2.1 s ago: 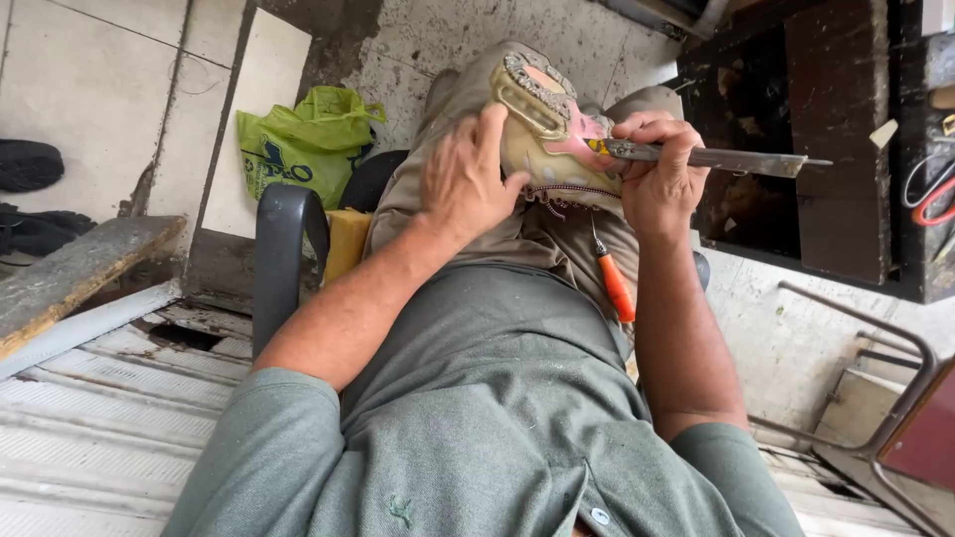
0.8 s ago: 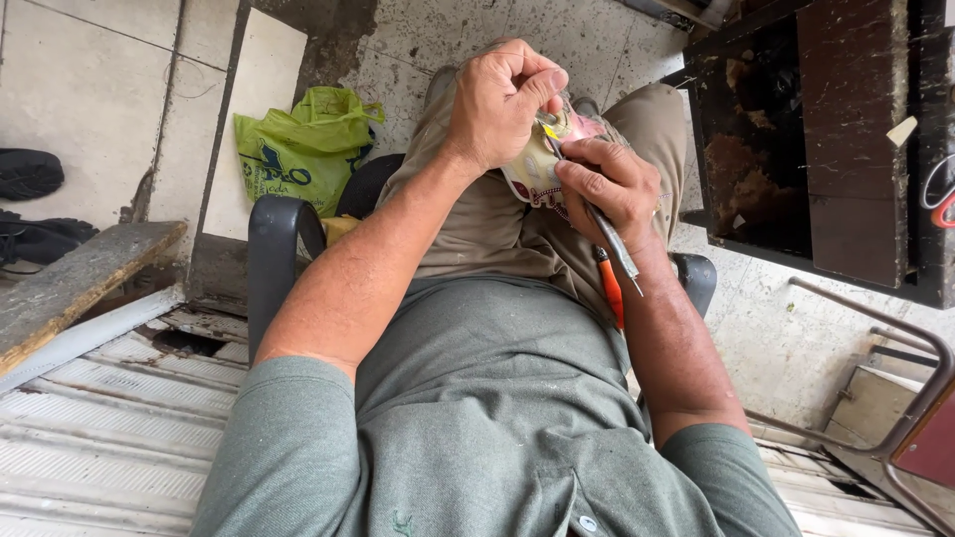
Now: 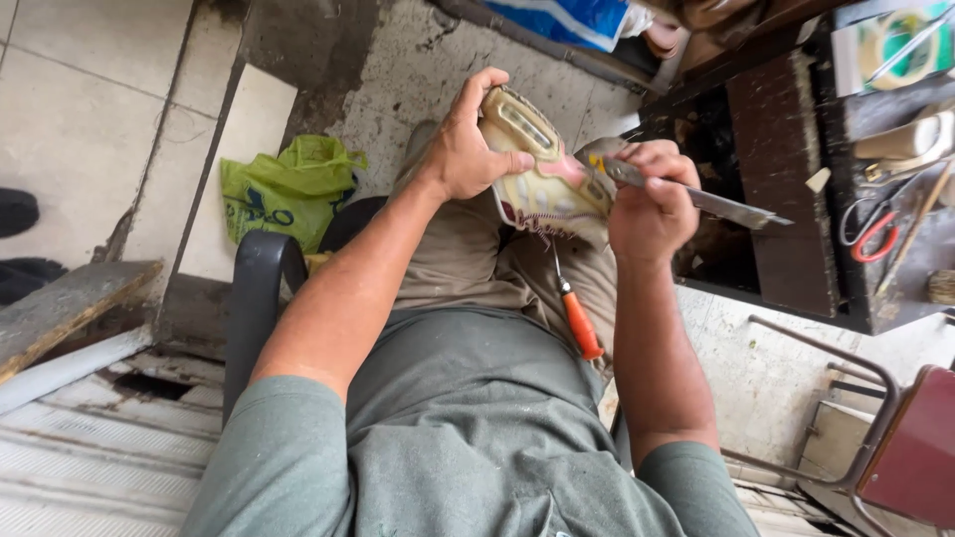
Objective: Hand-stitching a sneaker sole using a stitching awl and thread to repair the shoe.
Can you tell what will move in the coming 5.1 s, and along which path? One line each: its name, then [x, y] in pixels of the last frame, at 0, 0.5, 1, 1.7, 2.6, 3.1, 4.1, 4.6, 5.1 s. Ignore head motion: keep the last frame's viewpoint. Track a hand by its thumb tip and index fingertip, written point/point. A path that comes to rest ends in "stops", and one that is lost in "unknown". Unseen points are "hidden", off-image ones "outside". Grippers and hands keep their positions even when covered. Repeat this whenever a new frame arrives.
cream, white and pink sneaker: [543, 172] [565, 264] [566, 297] [555, 284] [579, 242] [536, 184] [568, 231] [568, 225] [578, 222]
long metal knife with yellow tip: [686, 194] [686, 200] [686, 221] [662, 226] [686, 217] [800, 266] [687, 256] [627, 250] [694, 250]
left hand: [528, 162]/[504, 81] [599, 246]/[664, 192] [612, 266]/[652, 217] [603, 268]/[635, 213] [570, 251]/[564, 188] [584, 268]/[578, 215] [575, 174]/[579, 171] [576, 169]/[573, 165] [543, 158]/[525, 150]
right hand: [650, 189]/[644, 177] [644, 257]/[636, 184] [635, 283]/[638, 205] [623, 274]/[628, 199] [645, 240]/[640, 202] [828, 272]/[755, 252] [647, 253]/[651, 261] [607, 243]/[605, 245] [644, 252]/[649, 260]

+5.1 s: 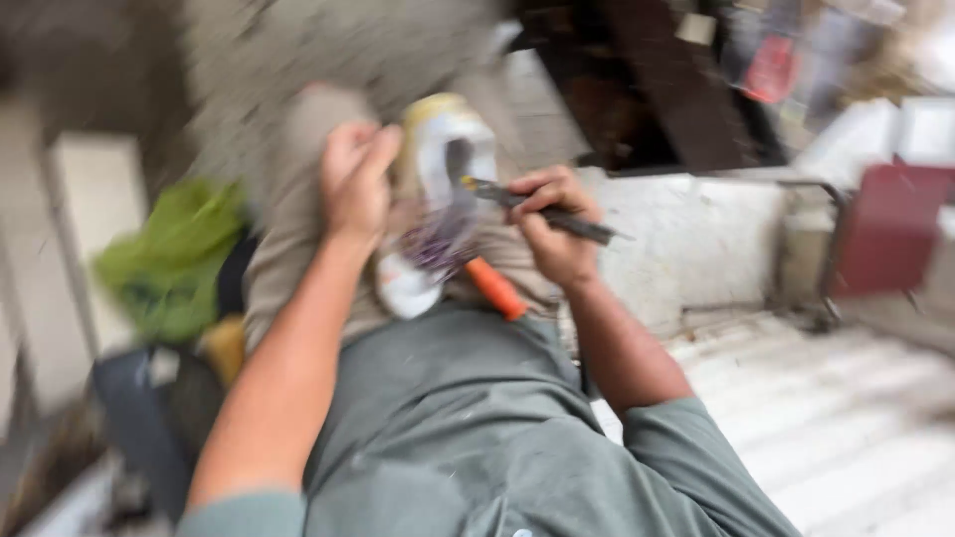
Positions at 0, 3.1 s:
cream, white and pink sneaker: [439, 201] [418, 191]
long metal knife with yellow tip: [540, 210] [866, 140]
left hand: [389, 134]/[372, 129] [419, 278]/[423, 219]
right hand: [522, 204]/[528, 213] [532, 318]/[526, 273]

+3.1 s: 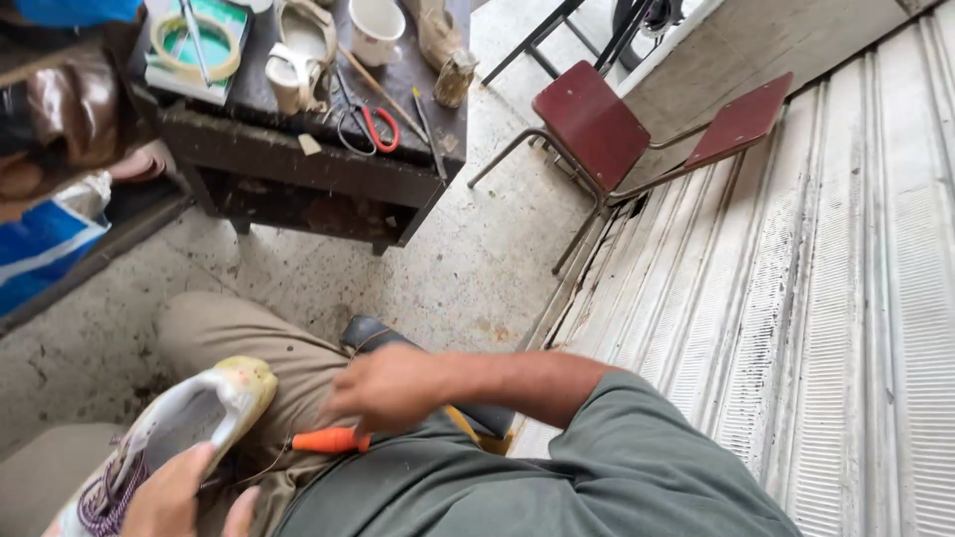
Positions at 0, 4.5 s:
cream, white and pink sneaker: [167, 447] [214, 397]
right hand: [360, 439]/[325, 412] [230, 473]/[201, 452]

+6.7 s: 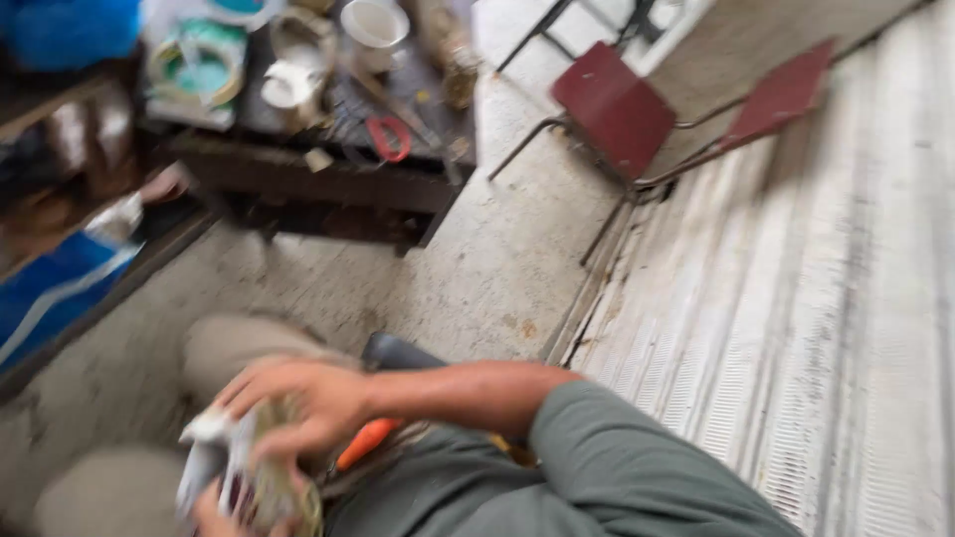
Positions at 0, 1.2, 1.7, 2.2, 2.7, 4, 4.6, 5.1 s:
cream, white and pink sneaker: [251, 474] [219, 420] [214, 432] [219, 451] stops
orange-handled stitching awl: [366, 440] [354, 412] [350, 415] [352, 422] [346, 423] [330, 424] [315, 434] [329, 433]
left hand: [297, 491]/[228, 472] [229, 464]/[185, 443] [236, 477]/[192, 446] [231, 492]/[212, 462] [236, 495]/[222, 466] [246, 490]/[220, 464] stops
right hand: [262, 457]/[231, 420] [370, 422]/[352, 400] [364, 421]/[345, 407] [367, 424]/[343, 416] [369, 423]/[340, 420] [341, 430]/[310, 426] [339, 437]/[317, 438] [340, 439]/[313, 439]

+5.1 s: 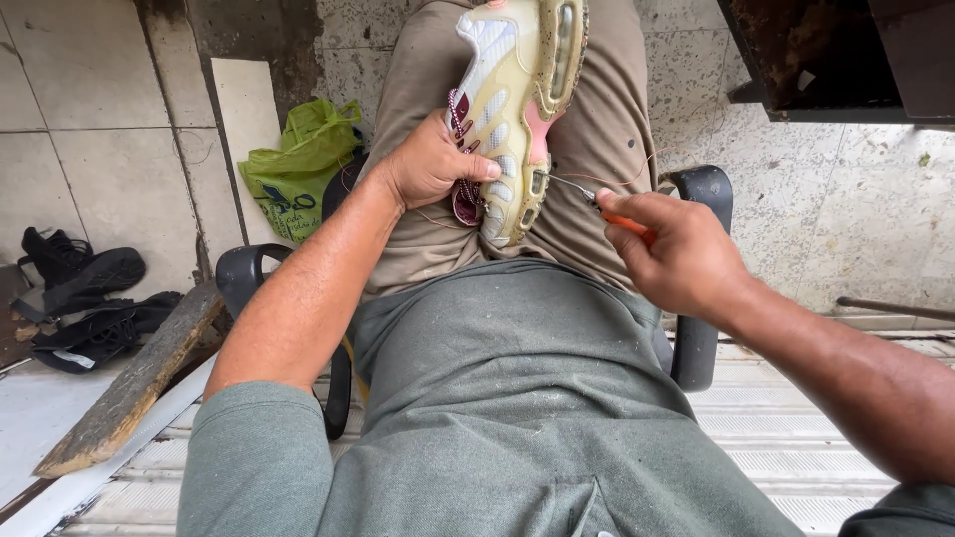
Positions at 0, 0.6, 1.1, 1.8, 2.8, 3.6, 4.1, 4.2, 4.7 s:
cream, white and pink sneaker: [513, 116] [513, 114] [517, 112] [518, 119] [512, 132] [495, 127] stops
orange-handled stitching awl: [621, 218] [621, 217] [600, 211] [583, 195] [569, 179] [569, 206] stops
thin orange thread: [636, 176] [636, 176] [636, 176] hidden hidden [168, 405] [190, 296] [231, 285] [434, 300]
left hand: [508, 177]/[513, 138] [506, 173]/[513, 131] [510, 179]/[519, 133] [514, 173]/[512, 124] [422, 235]/[382, 169] unknown
right hand: [613, 229]/[597, 203] [606, 228]/[597, 198] [596, 225]/[588, 209] [577, 215]/[588, 194] [555, 174]/[568, 169] [555, 392]/[553, 381] [570, 240]/[581, 246] [539, 258]/[546, 257] [513, 276]/[520, 281]

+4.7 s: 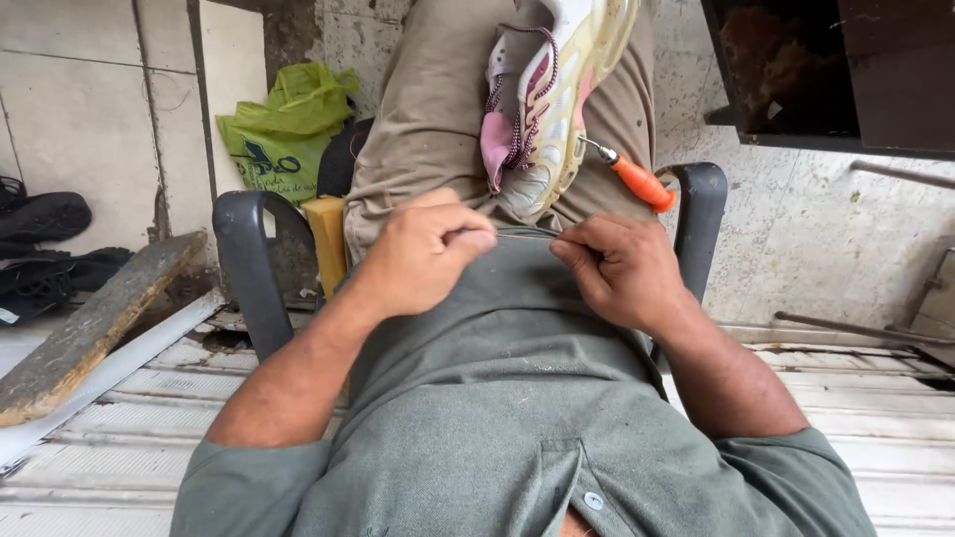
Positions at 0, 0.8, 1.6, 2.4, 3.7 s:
cream, white and pink sneaker: [552, 98] [557, 103] [546, 101] [549, 98] [546, 79]
thin orange thread: [522, 237] [583, 136] hidden hidden hidden
left hand: [491, 237]/[494, 236] [523, 141]/[494, 125] [553, 158]/[527, 117] [585, 115]/[507, 77] [520, 175]/[492, 121]
right hand: [555, 242]/[560, 247] [593, 153]/[598, 131] [578, 139]/[591, 140] [568, 138]/[606, 156] [770, 246]/[782, 241]

